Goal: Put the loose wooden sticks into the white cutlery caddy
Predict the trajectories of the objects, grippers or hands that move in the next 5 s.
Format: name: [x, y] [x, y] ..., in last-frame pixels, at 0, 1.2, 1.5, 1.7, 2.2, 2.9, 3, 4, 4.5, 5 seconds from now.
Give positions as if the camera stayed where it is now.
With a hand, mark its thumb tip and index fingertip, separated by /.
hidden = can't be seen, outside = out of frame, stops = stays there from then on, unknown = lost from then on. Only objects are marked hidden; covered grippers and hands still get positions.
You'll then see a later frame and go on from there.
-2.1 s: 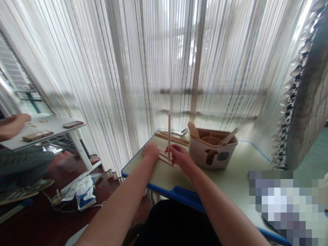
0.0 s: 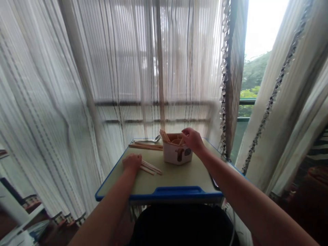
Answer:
pale wrapped wooden chopsticks: [152, 166] [183, 138] [202, 131] [189, 131] [188, 125] [185, 138] [184, 138] hidden hidden hidden
pale wrapped wooden chopsticks: [150, 169] [150, 169] [150, 169] [150, 169] [150, 169] [150, 169] [150, 169] [153, 163] [162, 149] [191, 143]
left hand: [140, 154]/[138, 159] [141, 151]/[138, 155] [143, 152]/[139, 157] [143, 153]/[139, 157] [144, 155]/[140, 158] [145, 156]/[141, 158] [145, 156]/[141, 158] [132, 156]/[133, 153] [137, 155]/[134, 147] [162, 156]/[159, 143]
right hand: [182, 133]/[182, 131] [182, 156]/[179, 156] [186, 141]/[183, 142] [180, 141]/[178, 144] [179, 135]/[178, 137] [183, 130]/[185, 124] [185, 130]/[187, 119] [166, 167]/[164, 165] [174, 158]/[172, 160] [198, 159]/[195, 161]

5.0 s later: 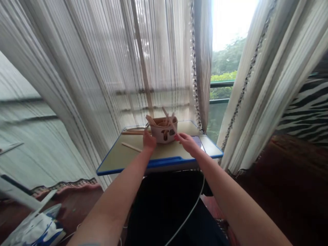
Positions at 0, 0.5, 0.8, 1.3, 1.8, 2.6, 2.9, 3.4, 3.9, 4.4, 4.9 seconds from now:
pale wrapped wooden chopsticks: [171, 123] [168, 132] [171, 130] [177, 130] [180, 130] [170, 114] [169, 117] hidden hidden hidden hidden
left hand: [151, 138]/[147, 128] [150, 141]/[147, 132] [149, 142]/[148, 134] [151, 142]/[151, 135] [151, 142]/[151, 134] [152, 143]/[153, 137] [153, 143]/[154, 137] [152, 142]/[152, 136] [123, 152]/[123, 150] [122, 152]/[122, 150] [119, 154]/[119, 149]
right hand: [177, 135]/[175, 138] [170, 143]/[168, 142] [171, 142]/[170, 142] [175, 141]/[173, 140] [174, 141]/[174, 141] [163, 121]/[163, 126] [162, 117]/[164, 123] [167, 122]/[169, 114] [138, 152]/[139, 149] [145, 147]/[145, 148] [146, 146]/[146, 145]

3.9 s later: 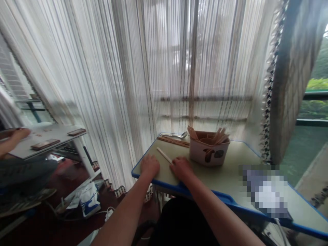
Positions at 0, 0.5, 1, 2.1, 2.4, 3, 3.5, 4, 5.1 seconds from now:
pale wrapped wooden chopsticks: [167, 157] [166, 160] [165, 160] [163, 156] [182, 143] [212, 124] [214, 133] hidden hidden
left hand: [155, 159]/[155, 157] [154, 159]/[153, 156] [150, 161]/[152, 154] [153, 146]/[152, 144] [178, 126]/[176, 123] [177, 142]/[177, 142] [177, 142]/[177, 141] [178, 144]/[178, 145] [177, 144]/[177, 145]
right hand: [169, 164]/[170, 161] [178, 162]/[177, 163] [179, 161]/[179, 159] [174, 166]/[172, 166] [182, 155]/[182, 156] [205, 135]/[206, 138] [208, 134]/[234, 127] [206, 133]/[208, 134] [192, 131]/[196, 128]

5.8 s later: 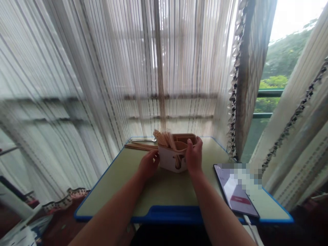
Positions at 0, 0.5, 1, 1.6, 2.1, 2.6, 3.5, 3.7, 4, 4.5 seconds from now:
brown wooden chopstick: hidden hidden hidden [146, 151] [143, 156] [147, 158] [143, 159] [142, 160] [138, 159] [202, 100]
left hand: [158, 158]/[161, 153] [158, 160]/[163, 154] [136, 148]/[140, 143] [141, 152]/[142, 151] [140, 154]/[140, 154] [138, 155]/[140, 157] [131, 158]/[133, 159] [135, 158]/[136, 159] [145, 154]/[146, 154] [146, 150]/[149, 147]
right hand: [191, 141]/[197, 136] [194, 145]/[202, 137] [155, 169]/[147, 163] [151, 165]/[148, 163] [151, 165]/[148, 164] [154, 170]/[148, 167] [149, 168]/[149, 166] [151, 164]/[152, 156] [158, 159]/[154, 159] [211, 85]/[208, 95]

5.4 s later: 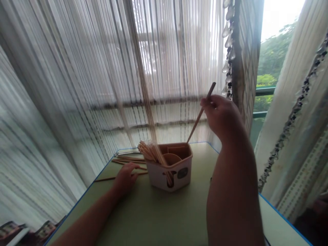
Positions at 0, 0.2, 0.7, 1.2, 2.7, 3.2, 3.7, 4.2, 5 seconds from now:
brown wooden chopstick: [201, 113] [199, 114] [187, 135] [188, 134] [187, 138] stops
brown wooden chopstick: [121, 177] [121, 177] [121, 177] [123, 176] [131, 140] [133, 142] [134, 124] [157, 105] [190, 108]
left hand: [136, 173]/[140, 169] [137, 175]/[141, 171] [138, 176]/[141, 175] [138, 175]/[138, 176] [122, 162]/[124, 160] [127, 167]/[131, 165] [130, 167]/[132, 166] [134, 170]/[136, 164] [143, 172]/[144, 165]
right hand: [204, 98]/[203, 104] [199, 101]/[199, 104] [186, 132]/[187, 134] [180, 133]/[190, 138] [125, 127]/[129, 129] [127, 121]/[133, 123] [120, 144]/[125, 146] [145, 133]/[148, 139] [183, 127]/[187, 132]

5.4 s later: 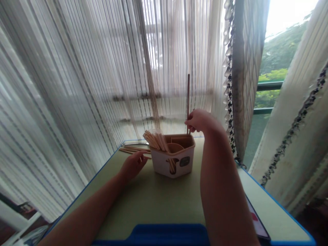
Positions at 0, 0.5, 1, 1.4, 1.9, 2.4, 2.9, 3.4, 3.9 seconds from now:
brown wooden chopstick: [191, 131] [191, 131] [190, 127] [182, 124] stops
brown wooden chopstick: [188, 105] [185, 126] [187, 126] [181, 124] stops
brown wooden chopstick: [135, 156] [135, 156] [135, 156] [135, 156] [132, 160] [131, 161] [111, 154] [114, 150] [126, 123]
left hand: [146, 158]/[148, 153] [146, 158]/[148, 153] [146, 158]/[147, 153] [131, 156]/[135, 151] [132, 157]/[132, 157] [127, 158]/[128, 155] [108, 160]/[110, 159] [115, 160]/[119, 158] [121, 160]/[123, 160]
right hand: [187, 124]/[189, 128] [185, 116]/[185, 117] [191, 111]/[188, 110] [162, 116]/[161, 112] [141, 158]/[138, 150] [141, 156]/[139, 146] [137, 160]/[135, 153] [113, 157]/[124, 163] [124, 126]/[129, 132]

